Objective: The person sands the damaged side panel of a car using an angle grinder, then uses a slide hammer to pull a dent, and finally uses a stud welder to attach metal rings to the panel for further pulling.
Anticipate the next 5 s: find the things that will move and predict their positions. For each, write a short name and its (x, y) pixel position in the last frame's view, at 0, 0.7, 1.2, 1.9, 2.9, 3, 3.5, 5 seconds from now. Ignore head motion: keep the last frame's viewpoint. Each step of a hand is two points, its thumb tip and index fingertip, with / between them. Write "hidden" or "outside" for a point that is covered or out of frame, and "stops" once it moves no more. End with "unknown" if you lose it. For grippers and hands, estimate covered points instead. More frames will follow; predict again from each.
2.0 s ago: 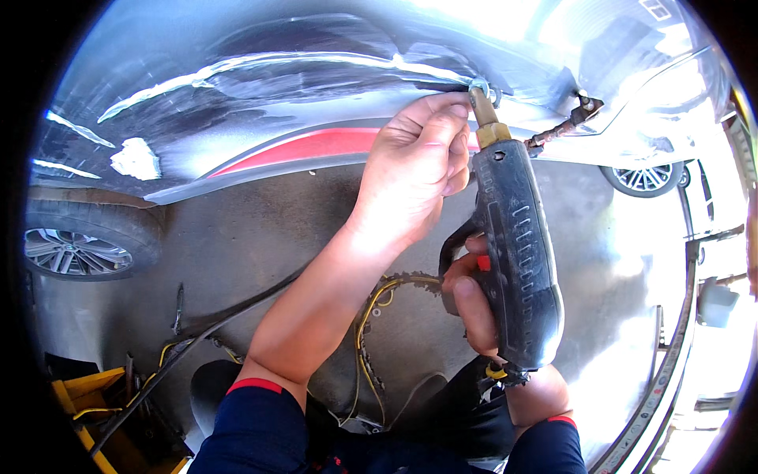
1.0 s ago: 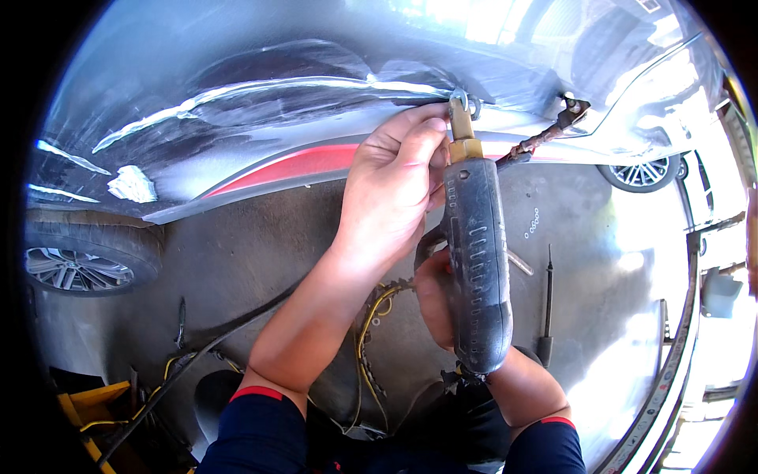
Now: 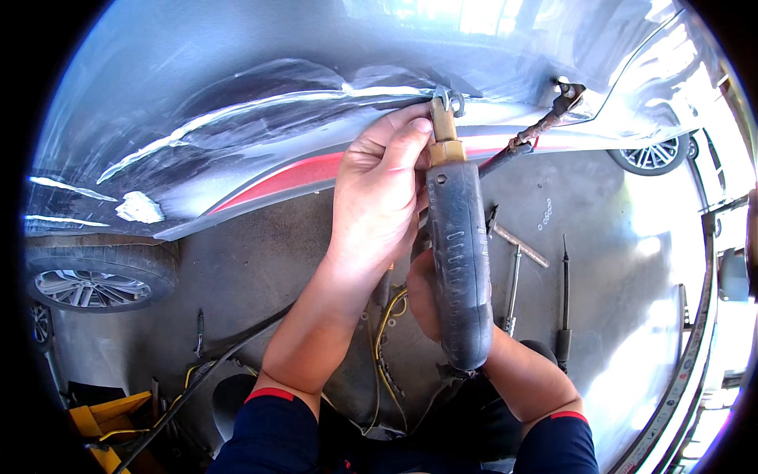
black stud welder gun with brass tip: (458, 251) (455, 249) (479, 294) (481, 293) (518, 330) (521, 320) (494, 326) (494, 310)
small metal washer ring: hidden hidden (384, 171) (402, 161) hidden hidden hidden (416, 196)
left hand: (420, 121)/(442, 114) (419, 116)/(440, 113) (388, 164)/(403, 150) (386, 141)/(424, 153) (414, 200)/(433, 211) (407, 258)/(411, 266) (387, 281)/(394, 283) (404, 187)/(421, 188)
right hand: (411, 282)/(418, 254) (408, 280)/(424, 249) (435, 337)/(434, 303) (436, 348)/(430, 314) (473, 390)/(471, 362) (475, 389)/(471, 361) (463, 380)/(459, 367) (459, 355)/(453, 327)

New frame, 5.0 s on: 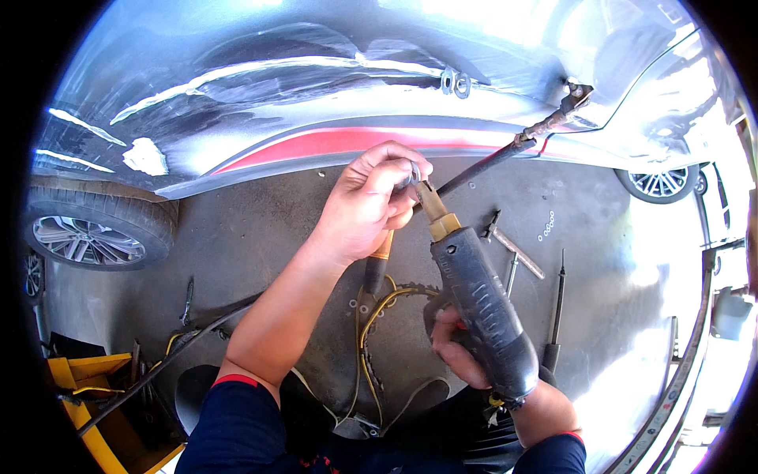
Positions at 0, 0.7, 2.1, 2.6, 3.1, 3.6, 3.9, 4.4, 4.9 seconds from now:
black stud welder gun with brass tip: (482, 303) (468, 260) (474, 252) (472, 253) (466, 252) (466, 246) (473, 292) (465, 291) (468, 287)
small metal washer ring: (415, 174) (416, 109) (436, 75) stops
small metal washer ring: hidden hidden hidden hidden hidden (387, 149) (392, 142) (398, 128) (398, 125)
left hand: (404, 166)/(421, 168) (409, 115)/(419, 132) (432, 106)/(454, 114) (430, 102)/(452, 110) (416, 114)/(439, 123) (385, 142)/(407, 136) (396, 136)/(405, 132) (387, 117)/(393, 123) (391, 122)/(411, 134)
right hand: (441, 347)/(438, 316) (423, 305)/(426, 268) (405, 283)/(407, 262) (403, 281)/(404, 267) (403, 279)/(404, 262) (402, 286)/(406, 263) (407, 334)/(407, 311) (407, 344)/(404, 307) (409, 343)/(407, 303)

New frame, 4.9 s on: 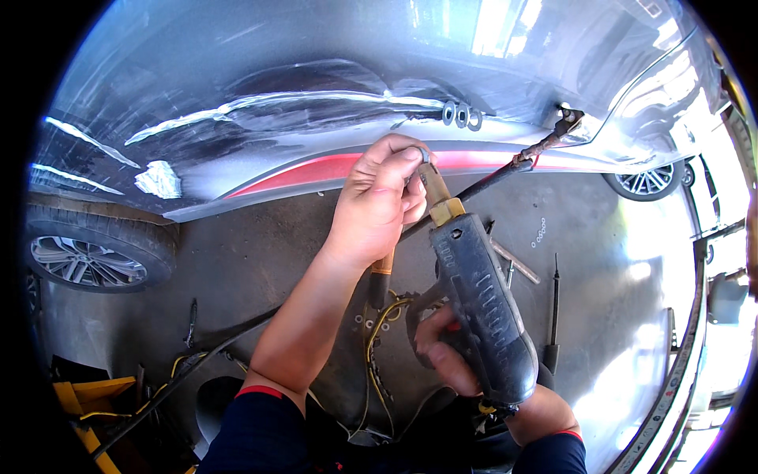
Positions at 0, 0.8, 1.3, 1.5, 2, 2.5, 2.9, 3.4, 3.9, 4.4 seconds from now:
black stud welder gun with brass tip: (482, 296) (479, 263) (478, 261) (479, 260) (474, 259) (484, 298) (485, 298) (480, 306) (476, 300) (477, 261)
small metal washer ring: (422, 156) (441, 109) stops
small metal washer ring: hidden hidden hidden hidden hidden (393, 158) (387, 153) (390, 149) (411, 156) (426, 126)
left hand: (409, 150)/(427, 161) (433, 124)/(447, 144) (433, 126)/(449, 142) (433, 127)/(450, 141) (416, 132)/(435, 149) (394, 154)/(413, 144) (383, 139)/(402, 139) (388, 145)/(408, 146) (394, 153)/(425, 158) (411, 137)/(434, 144)
right hand: (431, 350)/(430, 314) (418, 299)/(420, 272) (416, 296)/(419, 274) (418, 295)/(420, 277) (421, 289)/(421, 269) (425, 348)/(426, 317) (434, 349)/(435, 314) (430, 358)/(428, 324) (424, 352)/(424, 317) (421, 318)/(425, 278)

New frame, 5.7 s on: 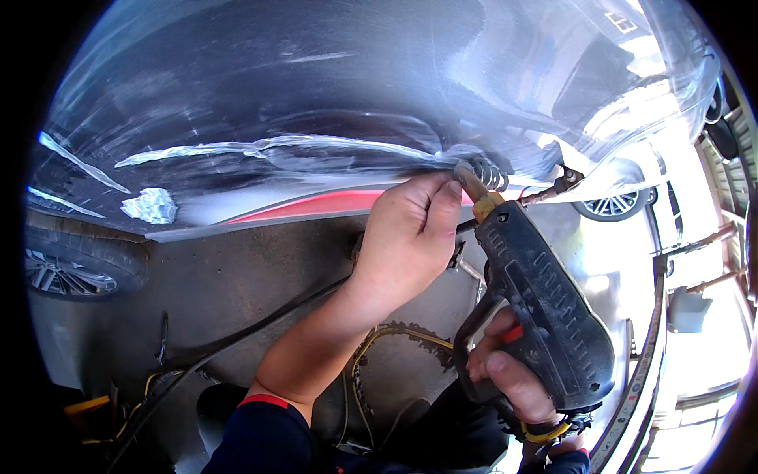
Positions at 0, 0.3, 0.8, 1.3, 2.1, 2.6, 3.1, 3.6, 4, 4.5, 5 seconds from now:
black stud welder gun with brass tip: (541, 296) (546, 299) (554, 296) (535, 305) (554, 295) (500, 352) (500, 353) (510, 346) (489, 345) (491, 324) (493, 307)
small metal washer ring: hidden hidden hidden hidden hidden hidden (401, 231) (428, 230) (430, 231) (431, 187) (444, 166)
handful of metal washers: hidden hidden hidden hidden hidden hidden (408, 258) (435, 262) (416, 255) (418, 219) hidden
left hand: (457, 184)/(465, 204) (460, 184)/(463, 210) (447, 185)/(443, 196) (442, 190)/(447, 196) (454, 193)/(451, 200) (423, 188)/(432, 196) (416, 245)/(427, 240) (445, 239)/(458, 237) (425, 233)/(437, 230) (427, 188)/(448, 198) (432, 179)/(446, 192)
right hand: (493, 357)/(499, 324) (498, 364)/(506, 336) (501, 354)/(509, 310) (474, 367)/(486, 320) (510, 358)/(523, 311) (465, 406)/(467, 374) (475, 401)/(472, 374) (472, 399)/(472, 372) (456, 398)/(454, 375) (441, 379)/(446, 344) (438, 356)/(444, 325)

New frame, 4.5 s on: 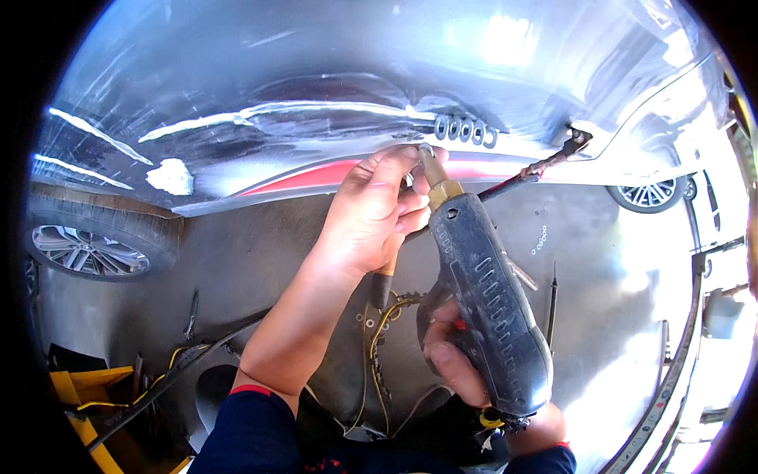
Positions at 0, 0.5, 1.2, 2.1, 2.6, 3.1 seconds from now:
black stud welder gun with brass tip: (488, 294) (488, 273) (492, 277) (482, 282) (464, 354) (450, 364)
small metal washer ring: (425, 152) (438, 131) (439, 131) (433, 129) (400, 109) hidden
handful of metal washers: (407, 180) hidden hidden hidden (394, 191) hidden
left hand: (414, 149)/(438, 159) (420, 141)/(438, 154) (428, 148)/(437, 141) (422, 143)/(433, 147) (393, 170)/(409, 186) (416, 326)/(419, 323)
right hand: (430, 350)/(437, 311) (425, 323)/(434, 290) (427, 330)/(439, 292) (422, 335)/(437, 289) (485, 355)/(471, 345) (462, 363)/(454, 359)

